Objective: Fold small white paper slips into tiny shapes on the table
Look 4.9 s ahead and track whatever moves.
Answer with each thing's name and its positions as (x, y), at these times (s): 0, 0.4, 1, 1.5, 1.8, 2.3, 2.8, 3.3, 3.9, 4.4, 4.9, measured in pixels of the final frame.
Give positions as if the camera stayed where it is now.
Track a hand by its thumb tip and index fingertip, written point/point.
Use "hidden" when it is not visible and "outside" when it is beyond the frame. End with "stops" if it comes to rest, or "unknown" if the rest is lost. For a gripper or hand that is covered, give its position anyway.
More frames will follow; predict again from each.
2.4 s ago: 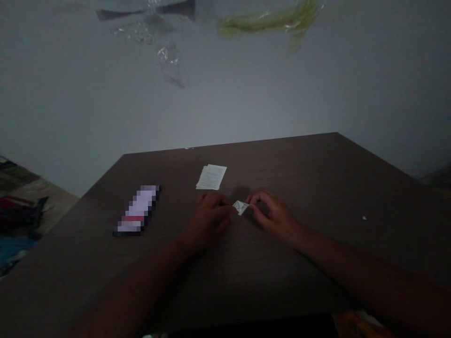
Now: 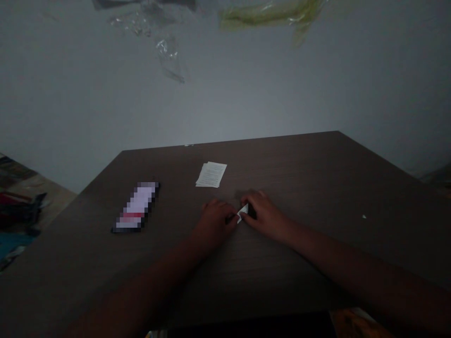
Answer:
small folded white paper shape: (242, 212) (239, 220) (238, 221) (239, 219) (240, 220) (242, 229) (236, 215) (237, 219) stops
left hand: (235, 218)/(237, 221) (235, 223)/(237, 222) (231, 229)/(239, 222) (232, 230)/(237, 223) (231, 229)/(237, 222) (235, 230)/(236, 232) (234, 225)/(237, 213) (233, 228)/(238, 214) (231, 218)/(236, 218) stops
right hand: (241, 215)/(238, 208) (240, 217)/(239, 219) (237, 224)/(240, 221) (239, 221)/(241, 219) (244, 213)/(244, 215) (244, 213)/(245, 214) (244, 215)/(239, 218) (243, 223)/(238, 222) (244, 228)/(237, 228) (243, 235)/(239, 234) (238, 247)/(236, 246)

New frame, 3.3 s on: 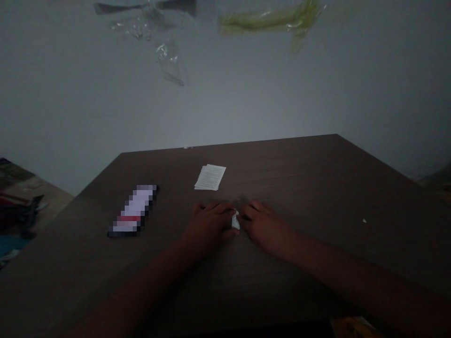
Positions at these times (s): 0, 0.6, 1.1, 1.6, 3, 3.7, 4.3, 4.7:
left hand: (232, 231)/(237, 216) (230, 220)/(234, 221) (229, 222)/(234, 217) (228, 220)/(233, 218) (226, 225)/(237, 227) (230, 229)/(237, 226) (229, 227)/(235, 224) (227, 223)/(231, 224)
right hand: (242, 226)/(237, 225) (243, 231)/(236, 231) (241, 238)/(237, 237) (237, 250)/(235, 249) (248, 214)/(242, 216) (241, 219)/(236, 216) (237, 221)/(235, 212) (241, 222)/(242, 220)

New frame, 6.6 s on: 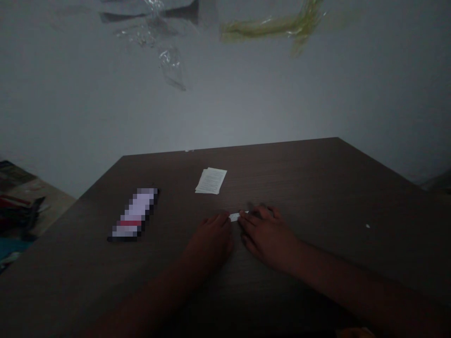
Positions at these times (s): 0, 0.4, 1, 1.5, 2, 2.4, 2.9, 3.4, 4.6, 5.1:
left hand: (225, 235)/(232, 229) (225, 232)/(231, 228) (227, 235)/(234, 223) (228, 231)/(234, 224) (226, 236)/(235, 224) (228, 232)/(235, 228) (224, 225)/(231, 225) (225, 226)/(231, 227) (226, 224)/(237, 220) (226, 223)/(237, 220)
right hand: (244, 235)/(235, 222) (247, 232)/(236, 223) (245, 231)/(235, 223) (243, 231)/(232, 223) (243, 231)/(232, 220) (242, 229)/(232, 220) (246, 225)/(235, 221) (242, 227)/(232, 216) (244, 222)/(237, 220) (245, 222)/(239, 221)

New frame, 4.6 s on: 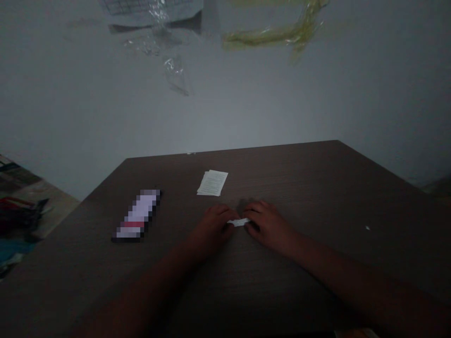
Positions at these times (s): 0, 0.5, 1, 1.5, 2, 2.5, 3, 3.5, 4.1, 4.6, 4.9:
small folded white paper shape: (239, 223) (238, 222) (239, 222) (244, 207) (245, 199) (249, 186) stops
stack of white paper slips: (212, 183) (212, 183) (212, 183) (212, 182) (210, 190) (222, 203) (226, 209) (236, 220) stops
single white paper slip: hidden hidden hidden hidden hidden hidden hidden hidden (224, 202) (213, 190) (218, 191)
left hand: (227, 226)/(238, 222) (227, 225)/(238, 222) (228, 226)/(238, 221) (220, 208)/(221, 197) (215, 205)/(218, 201) (220, 221)/(224, 215) (224, 223)/(226, 224) (228, 224)/(230, 227) (216, 200)/(217, 205) (201, 190)/(202, 193) unknown
right hand: (245, 224)/(238, 222) (246, 224)/(240, 223) (247, 223)/(240, 223) (250, 212)/(244, 209) (244, 218)/(242, 217) (246, 214)/(237, 206) (243, 226)/(232, 223) (242, 220)/(239, 214) (237, 235)/(231, 230) (238, 233)/(238, 235) (239, 230)/(243, 236)

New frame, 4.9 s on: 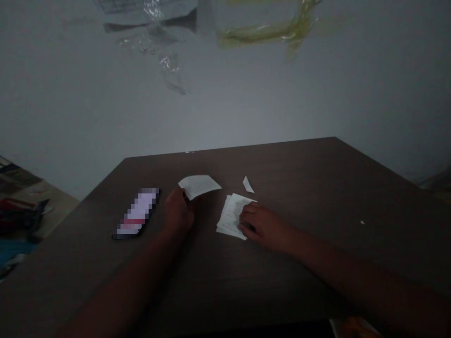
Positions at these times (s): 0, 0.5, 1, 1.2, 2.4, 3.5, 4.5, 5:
stack of white paper slips: (235, 216) (226, 220) (224, 200) (217, 196) (205, 189) stops
single white paper slip: (217, 189) (225, 191) (248, 209) (244, 209) (247, 216) (241, 220) stops
right hand: (237, 227)/(241, 233) (234, 224)/(228, 212) (248, 198)/(248, 196) (249, 204)/(247, 195) (254, 198)/(255, 197) (246, 217)/(238, 219) (244, 222)/(236, 222) (241, 224)/(234, 223)

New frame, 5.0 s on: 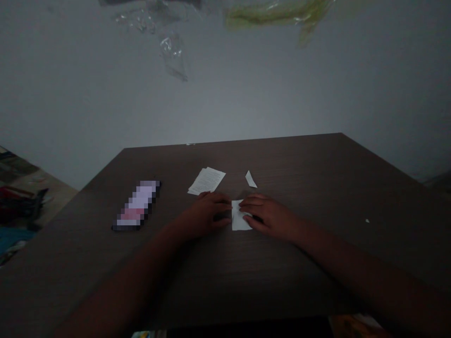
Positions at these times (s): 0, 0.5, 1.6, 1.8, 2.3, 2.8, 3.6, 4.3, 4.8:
left hand: (225, 220)/(232, 213) (225, 219)/(233, 213) (224, 215)/(232, 207) (224, 214)/(232, 207) (227, 217)/(232, 207) (231, 221)/(233, 204) (229, 223)/(234, 209) stops

